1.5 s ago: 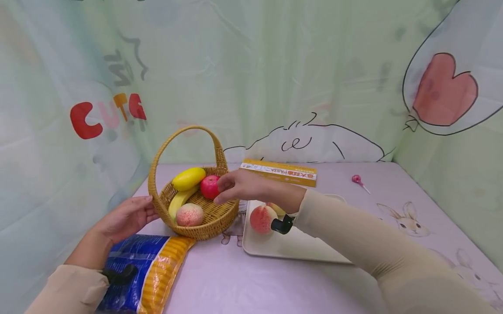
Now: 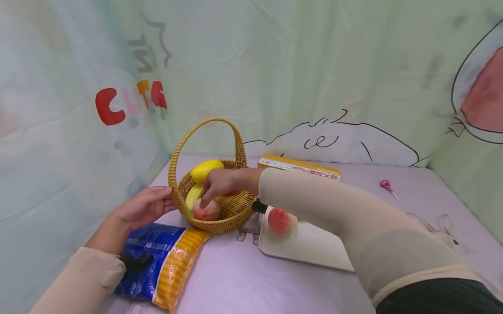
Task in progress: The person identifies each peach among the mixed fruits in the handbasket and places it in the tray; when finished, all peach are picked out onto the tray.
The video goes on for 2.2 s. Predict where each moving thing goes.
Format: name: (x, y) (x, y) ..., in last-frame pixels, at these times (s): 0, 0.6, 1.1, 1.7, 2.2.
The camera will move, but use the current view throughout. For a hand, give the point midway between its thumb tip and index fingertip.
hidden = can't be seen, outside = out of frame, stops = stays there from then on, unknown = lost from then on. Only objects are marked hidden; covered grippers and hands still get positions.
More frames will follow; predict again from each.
pale pink peach: (207, 209) (206, 209) (208, 208) (215, 199) (233, 196)
right hand: (216, 202) (214, 209) (216, 207) (223, 196) (240, 191)

